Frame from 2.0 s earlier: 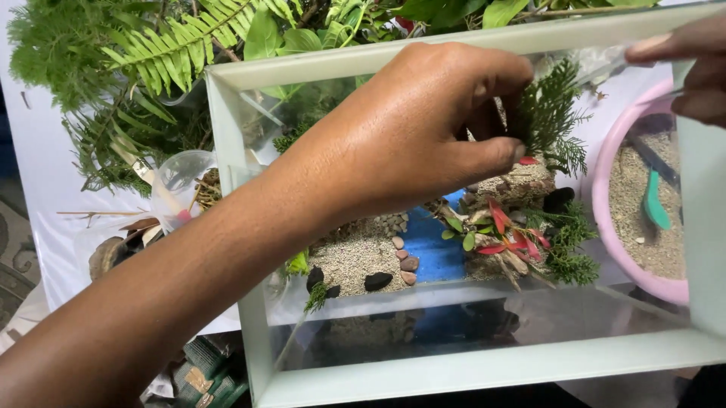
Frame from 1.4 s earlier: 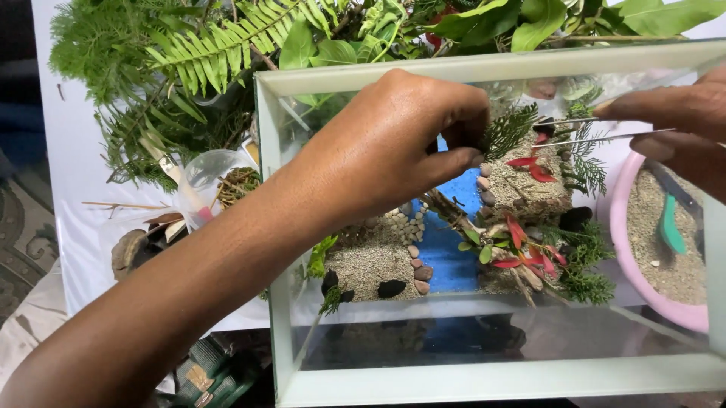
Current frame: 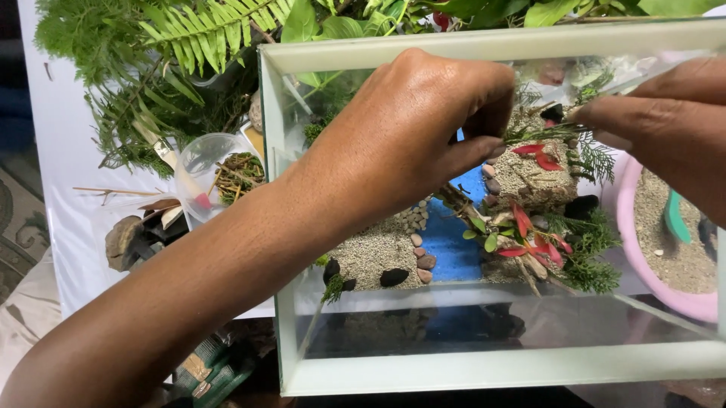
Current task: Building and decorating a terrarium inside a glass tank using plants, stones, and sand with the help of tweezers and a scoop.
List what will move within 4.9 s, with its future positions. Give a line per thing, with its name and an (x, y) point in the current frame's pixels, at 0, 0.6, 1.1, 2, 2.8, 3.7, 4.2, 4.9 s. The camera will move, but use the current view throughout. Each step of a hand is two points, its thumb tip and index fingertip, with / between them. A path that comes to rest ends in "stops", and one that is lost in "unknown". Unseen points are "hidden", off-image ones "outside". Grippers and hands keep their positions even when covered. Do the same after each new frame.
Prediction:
metal tweezers: (564, 127) (587, 173) (624, 207) hidden hidden hidden hidden hidden
green conifer sprig: (542, 134) (561, 175) (603, 209) (585, 211) (571, 212) (590, 215) (586, 215) (578, 212)
left hand: (483, 143)/(487, 133) (490, 178)/(504, 147) (481, 190)/(493, 156) (480, 194)/(492, 160) (467, 192)/(480, 156) (463, 194)/(477, 158) (459, 191)/(479, 158) (462, 198)/(478, 160)
right hand: (598, 147)/(572, 113) (629, 185)/(606, 161) (695, 213)/(652, 189) (675, 234)/(648, 248) (657, 229)/(638, 248) (687, 213)/(662, 237) (667, 200)/(663, 227) (654, 199)/(650, 227)

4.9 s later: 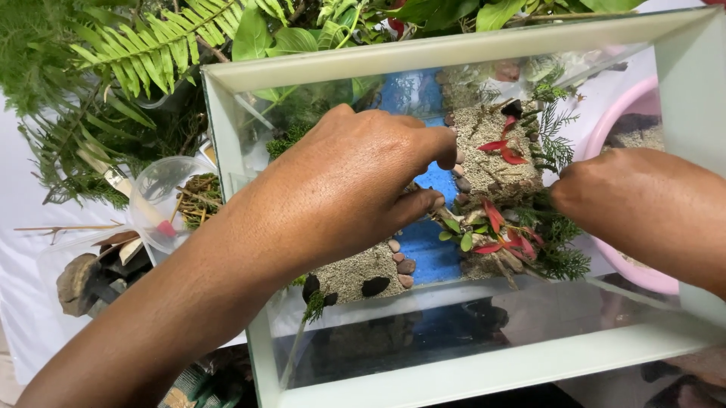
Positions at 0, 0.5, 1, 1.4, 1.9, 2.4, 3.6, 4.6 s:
metal tweezers: hidden hidden hidden (564, 184) (544, 183) (524, 182) hidden hidden
left hand: (431, 203)/(443, 164) (429, 202)/(443, 164) (427, 199)/(444, 164) (422, 198)/(440, 165) (421, 200)/(441, 166) (415, 197)/(435, 170) (418, 202)/(435, 171) (420, 200)/(438, 172)
right hand: (612, 184)/(610, 211) (609, 182)/(603, 217) (609, 181)/(606, 217) (641, 180)/(603, 185) (629, 185)/(590, 191) (598, 167)/(582, 183) (606, 173)/(582, 187) (599, 173)/(573, 182)

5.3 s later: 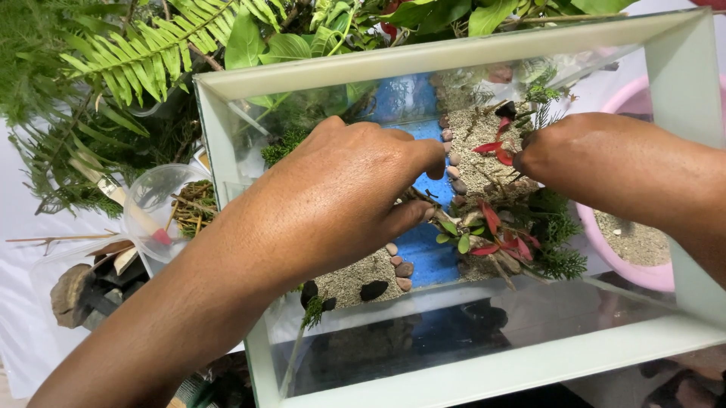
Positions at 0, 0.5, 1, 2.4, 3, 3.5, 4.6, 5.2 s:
metal tweezers: hidden (525, 169) (530, 168) (532, 169) (531, 169) (538, 162) hidden hidden
left hand: (415, 202)/(432, 178) (470, 240)/(482, 227) (481, 217)/(473, 207) (490, 210)/(514, 202) (484, 207)/(526, 209) (490, 196)/(491, 202) (479, 193)/(481, 187) (481, 204)/(491, 176)
right hand: (603, 180)/(577, 183) (609, 163)/(601, 183) (615, 160)/(604, 178) (600, 159)/(595, 180) (608, 163)/(599, 183) (613, 161)/(605, 181) (590, 183)/(581, 184) (559, 191)/(541, 195)

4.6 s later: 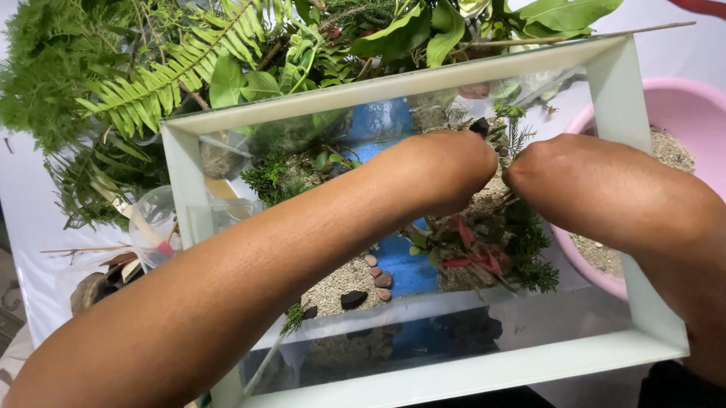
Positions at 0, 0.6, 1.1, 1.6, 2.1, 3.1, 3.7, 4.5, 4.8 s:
metal tweezers: hidden hidden hidden hidden hidden (543, 193) (558, 163) (506, 75) (437, 55)
short brown twig: hidden hidden hidden hidden hidden hidden (529, 138) (472, 49) (387, 49)
left hand: (451, 200)/(454, 195) (446, 212)/(460, 184) (445, 203)/(463, 174) (442, 213)/(458, 183) (463, 199)/(475, 188) (497, 217)/(507, 209) (503, 155)/(487, 147) (478, 90)/(456, 127) (399, 68)/(390, 120)
right hand: (551, 190)/(542, 191) (516, 199)/(504, 202) (500, 188)/(477, 188) (538, 184)/(528, 206) (553, 181)/(550, 202) (601, 197)/(557, 178) (596, 177)/(566, 142) unknown

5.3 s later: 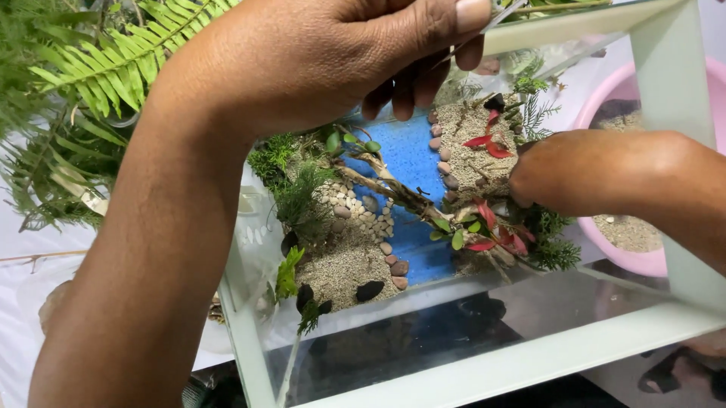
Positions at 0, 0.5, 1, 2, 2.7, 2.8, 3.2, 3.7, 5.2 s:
left hand: (474, 3)/(470, 81) outside/(463, 79) outside/(462, 81) (475, 3)/(465, 81) (465, 2)/(459, 81) (468, 5)/(460, 83) (452, 11)/(459, 81) (458, 19)/(452, 84) (469, 11)/(460, 86)
right hand: (544, 190)/(566, 203) (526, 177)/(552, 202) (522, 177)/(539, 191) (519, 174)/(530, 196) (515, 178)/(529, 205) (519, 175)/(531, 203) (516, 182)/(512, 168) (506, 179)/(511, 186) (530, 188)/(539, 188)

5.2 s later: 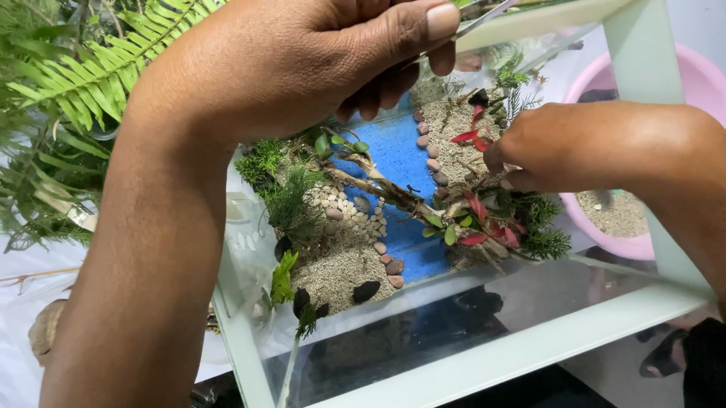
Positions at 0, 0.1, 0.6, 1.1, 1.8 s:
right hand: (517, 181)/(526, 180) (519, 172)/(535, 172) (518, 149)/(536, 172) (515, 150)/(534, 175) (549, 160)/(554, 186)

